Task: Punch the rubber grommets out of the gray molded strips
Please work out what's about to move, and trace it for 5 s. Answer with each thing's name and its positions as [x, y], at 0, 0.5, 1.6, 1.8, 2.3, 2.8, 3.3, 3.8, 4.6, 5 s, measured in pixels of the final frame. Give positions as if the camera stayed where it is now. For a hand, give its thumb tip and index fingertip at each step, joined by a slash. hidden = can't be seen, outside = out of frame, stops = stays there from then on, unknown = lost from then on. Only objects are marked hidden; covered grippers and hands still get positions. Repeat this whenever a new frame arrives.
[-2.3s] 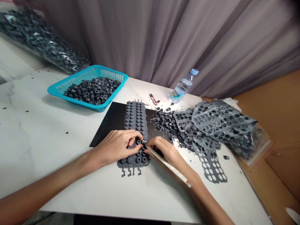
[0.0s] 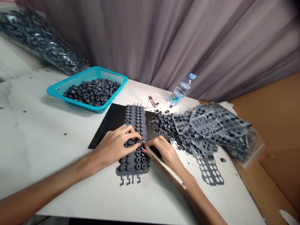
gray molded grommet strip: [135, 137] [135, 137] [135, 141] [134, 141] [135, 142] [135, 143] [134, 146] [134, 145] [134, 147] [134, 148]
long white stick tool: [165, 167] [161, 172] [159, 167] [164, 156] [165, 168] [160, 172] [166, 163] [160, 165] [171, 158] [165, 166]
right hand: [146, 149]/[147, 148] [144, 146]/[144, 141] [147, 142]/[146, 136] [156, 136]/[155, 131] [142, 151]/[143, 150] [141, 148]/[140, 144] [148, 144]/[149, 139] [140, 148]/[143, 147] [154, 141]/[154, 134] [145, 149]/[147, 147]

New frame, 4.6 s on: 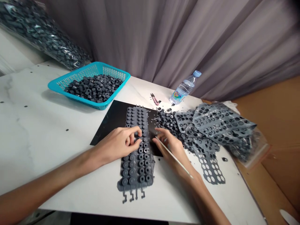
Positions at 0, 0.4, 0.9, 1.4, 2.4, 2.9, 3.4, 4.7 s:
gray molded grommet strip: [137, 145] [136, 145] [136, 146] [136, 147] [136, 150] [136, 149] [136, 149] [136, 152]
long white stick tool: [174, 157] [168, 164] [170, 153] [168, 162] [170, 159] [162, 162] [167, 150] [166, 148]
right hand: [157, 139]/[156, 132] [148, 147]/[150, 145] [161, 135]/[161, 130] [147, 146]/[149, 143] [154, 138]/[154, 131] [142, 145]/[144, 143] [159, 132]/[159, 128] [158, 130]/[158, 127]

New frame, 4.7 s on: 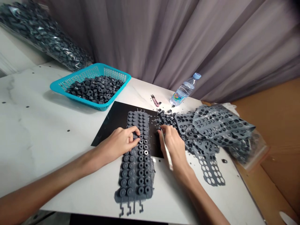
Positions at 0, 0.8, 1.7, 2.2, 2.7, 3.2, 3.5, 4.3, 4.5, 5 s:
long white stick tool: [166, 149] [162, 157] [163, 156] [169, 152] [161, 155] [169, 148] [160, 147] [163, 143] [167, 148] [162, 154]
left hand: [139, 139]/[139, 137] [143, 142]/[144, 136] [142, 140]/[144, 134] [139, 137]/[139, 134] [141, 137]/[139, 136] [140, 136]/[139, 137] [138, 131]/[138, 130] [138, 132]/[138, 130] [139, 130]/[141, 126] [141, 132]/[143, 127]
right hand: [159, 131]/[159, 128] [154, 135]/[154, 132] [147, 139]/[147, 136] [152, 134]/[152, 129] [142, 141]/[143, 139] [159, 130]/[158, 125] [143, 136]/[144, 134] [155, 127]/[155, 123] [151, 134]/[151, 128] [147, 135]/[146, 131]

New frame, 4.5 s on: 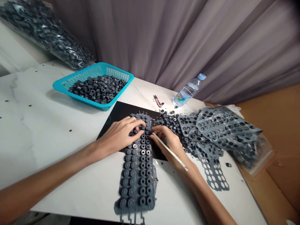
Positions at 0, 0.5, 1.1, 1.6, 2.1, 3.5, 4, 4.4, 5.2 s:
long white stick tool: [170, 151] [165, 157] [166, 148] [165, 149] [171, 144] [163, 142] [160, 144] [166, 142] [159, 141]
right hand: [154, 136]/[154, 130] [149, 137]/[148, 133] [150, 134]/[151, 132] [150, 132]/[148, 129] [161, 126]/[160, 122] [148, 129]/[148, 128] [146, 128]/[144, 126] [151, 127]/[150, 125] [152, 123]/[151, 120]

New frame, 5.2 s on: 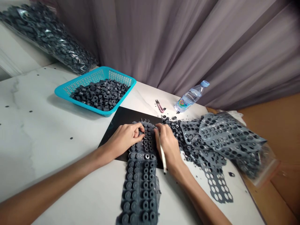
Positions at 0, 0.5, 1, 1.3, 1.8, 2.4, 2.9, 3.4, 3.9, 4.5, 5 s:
long white stick tool: [161, 150] [171, 153] [168, 155] [165, 157] [169, 148] [167, 150] [169, 146] [165, 148] [159, 152] [164, 143] [164, 145]
left hand: [143, 135]/[143, 133] [143, 135]/[147, 132] [143, 136]/[147, 133] [144, 135]/[147, 133] [143, 135]/[149, 129] [143, 135]/[149, 129] [142, 136]/[144, 130] [142, 136]/[144, 131] [143, 136]/[145, 131] [144, 136]/[146, 127] [144, 136]/[146, 127]
right hand: [155, 131]/[154, 127] [153, 140]/[153, 139] [154, 139]/[153, 140] [154, 136]/[151, 133] [154, 134]/[154, 133] [152, 135]/[150, 130] [158, 129]/[158, 125] [149, 136]/[150, 135] [151, 131]/[149, 127] [149, 132]/[150, 131] [148, 132]/[149, 130]

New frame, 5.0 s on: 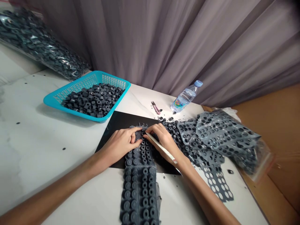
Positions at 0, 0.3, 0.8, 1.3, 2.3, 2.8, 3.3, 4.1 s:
gray molded grommet strip: [140, 174] [140, 175] [140, 175] [140, 174] [140, 173] [139, 168] [139, 168] [136, 131]
long white stick tool: [161, 148] [161, 147] [168, 145] [165, 147] [172, 147] [153, 139] [162, 146] [174, 172]
left hand: [141, 140]/[143, 130] [141, 140]/[143, 130] [141, 140]/[143, 130] [141, 140]/[146, 133] [141, 139]/[145, 132] [132, 128]/[133, 124] [134, 128]/[133, 127] [134, 108]/[135, 106]
right hand: [145, 136]/[146, 134] [144, 136]/[146, 133] [154, 130]/[153, 127] [148, 137]/[151, 136] [160, 131]/[160, 128] [138, 131]/[139, 130] [146, 133]/[146, 131] [154, 150]/[154, 149]

